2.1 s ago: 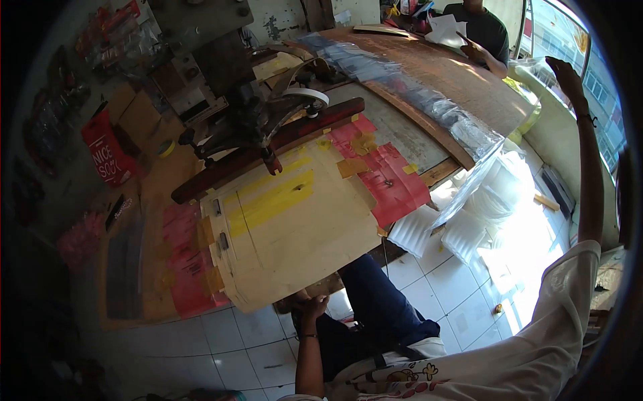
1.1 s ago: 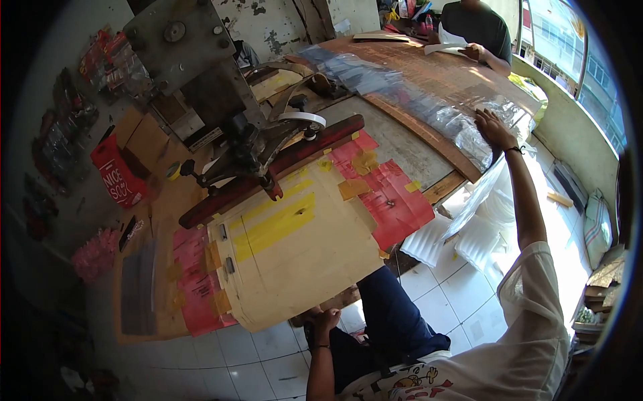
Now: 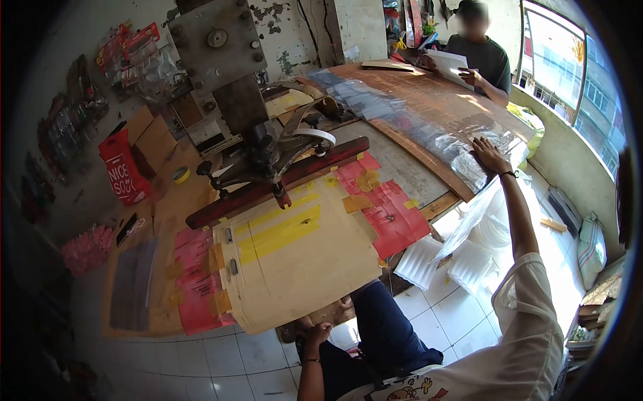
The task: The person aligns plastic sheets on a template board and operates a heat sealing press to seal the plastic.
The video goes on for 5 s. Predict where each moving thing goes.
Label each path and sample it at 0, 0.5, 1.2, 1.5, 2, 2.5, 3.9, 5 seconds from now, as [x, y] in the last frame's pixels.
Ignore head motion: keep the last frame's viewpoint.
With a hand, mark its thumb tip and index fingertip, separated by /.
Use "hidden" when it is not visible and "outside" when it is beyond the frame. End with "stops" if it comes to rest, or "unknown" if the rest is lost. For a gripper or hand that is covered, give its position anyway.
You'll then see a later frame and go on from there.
clear plastic sheet: hidden hidden [146, 263] [145, 267] [146, 257] [145, 269] [159, 268] [157, 271]
left hand: [331, 325]/[329, 325] [292, 369]/[298, 366] [146, 287]/[138, 287] [145, 279]/[140, 289] [150, 270]/[143, 267] [152, 274]/[139, 277] [168, 303]/[163, 301] [169, 306]/[159, 296]
right hand: [471, 153]/[473, 143] [497, 199]/[496, 192] [326, 380]/[326, 374] [333, 370]/[333, 364] [336, 371]/[333, 363] [332, 370]/[331, 363] [335, 370]/[333, 363] [335, 370]/[337, 363]

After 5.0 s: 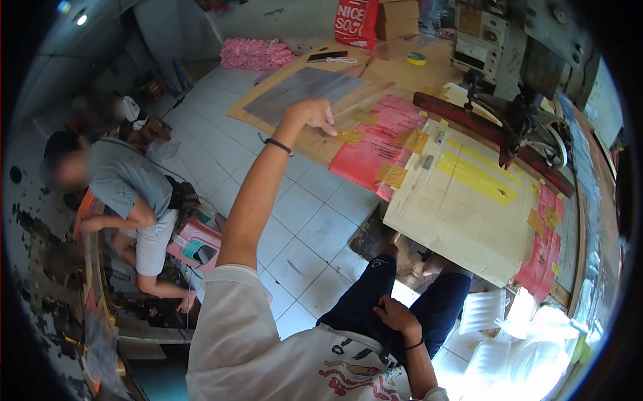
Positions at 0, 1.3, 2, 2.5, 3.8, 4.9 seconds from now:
right hand: [376, 309]/[382, 305] [378, 317]/[381, 318] [375, 316]/[379, 316] [376, 307]/[382, 310] [375, 303]/[379, 305] [375, 303]/[377, 303]

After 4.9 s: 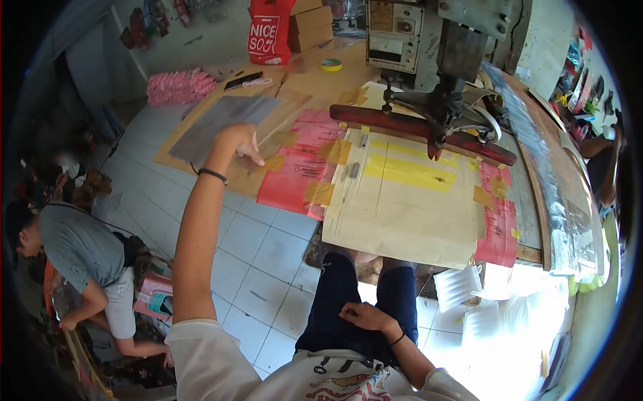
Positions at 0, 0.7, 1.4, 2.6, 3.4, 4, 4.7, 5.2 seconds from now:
clear plastic sheet: [269, 125] [276, 138] [256, 144] [244, 158] [242, 164] [249, 151] [249, 148] [243, 153]
left hand: [259, 166]/[251, 155] [264, 172]/[249, 170] [259, 175]/[245, 179] [235, 207]/[229, 197] [237, 209]/[232, 199] [230, 189]/[226, 183] stops
right hand: [341, 315]/[344, 314] [340, 316]/[340, 314] [343, 313]/[345, 313] [241, 200]/[233, 196] [239, 205]/[233, 200] [235, 189]/[230, 182] stops

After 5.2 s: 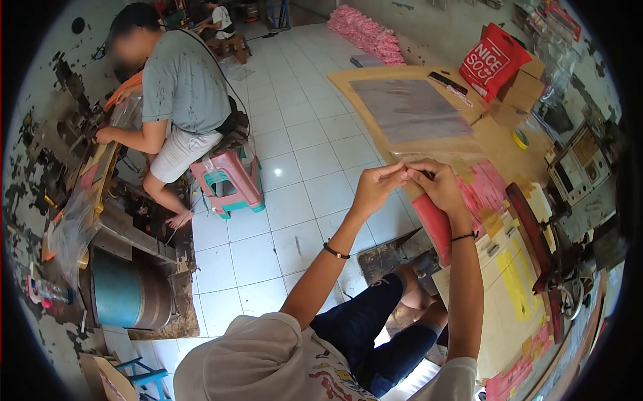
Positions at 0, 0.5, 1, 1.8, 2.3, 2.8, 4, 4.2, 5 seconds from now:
clear plastic sheet: [437, 155] [434, 156] [436, 154] [443, 155] [442, 156] [441, 153] [439, 140] [452, 132] [466, 179]
clear plastic sheet: hidden hidden hidden hidden hidden hidden [409, 160] [398, 150] [294, 159]
left hand: [404, 173]/[403, 162] [403, 175]/[404, 162] [402, 175]/[405, 161] [401, 174]/[401, 162] [402, 172]/[404, 163] [405, 170]/[407, 164] [390, 173]/[393, 176] [376, 167]/[379, 168] [235, 154]/[238, 149]
right hand: [410, 174]/[408, 167] [409, 175]/[408, 167] [410, 175]/[409, 167] [411, 177]/[412, 169] [413, 174]/[416, 170] [412, 173]/[417, 171] [482, 147]/[478, 150] [504, 155]/[498, 157] [527, 170]/[520, 169]

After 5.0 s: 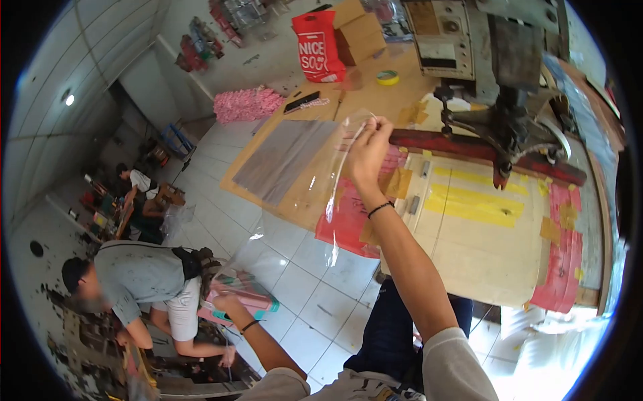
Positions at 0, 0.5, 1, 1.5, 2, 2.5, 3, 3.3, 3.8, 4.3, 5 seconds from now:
clear plastic sheet: [327, 185] [306, 221] [413, 342] [478, 270] [477, 256] [476, 246] [478, 243] [474, 241] [470, 232] stops
clear plastic sheet: [249, 261] [141, 206] [270, 160] hidden hidden hidden hidden hidden hidden hidden hidden
left hand: [208, 288]/[208, 283] [181, 205]/[182, 195] [301, 161]/[295, 154] [454, 267]/[462, 208] [443, 201]/[447, 171] [467, 241]/[469, 194] [468, 215]/[468, 172] [467, 209]/[462, 171] [460, 205]/[452, 166] unknown
right hand: [370, 117]/[367, 121] [287, 166]/[293, 163] [496, 309]/[485, 307] [530, 229]/[518, 231] [559, 215]/[553, 212] [543, 202]/[544, 185] [526, 220]/[530, 195] [525, 214]/[529, 189] [531, 207]/[528, 192] [521, 213]/[522, 189] [515, 213]/[515, 183]

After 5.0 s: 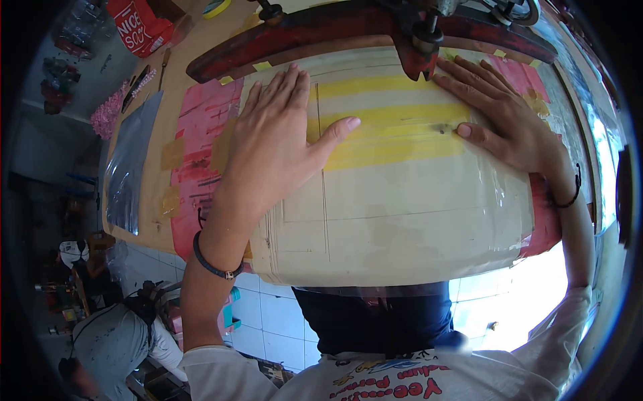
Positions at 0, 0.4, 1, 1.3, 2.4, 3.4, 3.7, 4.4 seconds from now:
clear plastic sheet: [387, 180] [400, 179] [400, 176] [400, 177] [408, 174] [418, 176] [414, 183] [390, 187]
left hand: [345, 124]/[296, 69] [336, 116]/[292, 68] [339, 131]/[292, 68] [350, 138]/[288, 68] [331, 119]/[325, 103] [311, 133]/[325, 123] [271, 124]/[263, 109] [286, 134]/[257, 104]
right hand: [460, 127]/[444, 75] [465, 122]/[455, 71] [470, 120]/[470, 62] [469, 121]/[472, 62] [492, 115]/[484, 88] [522, 123]/[507, 119] [529, 102]/[515, 97] [524, 98]/[503, 89]

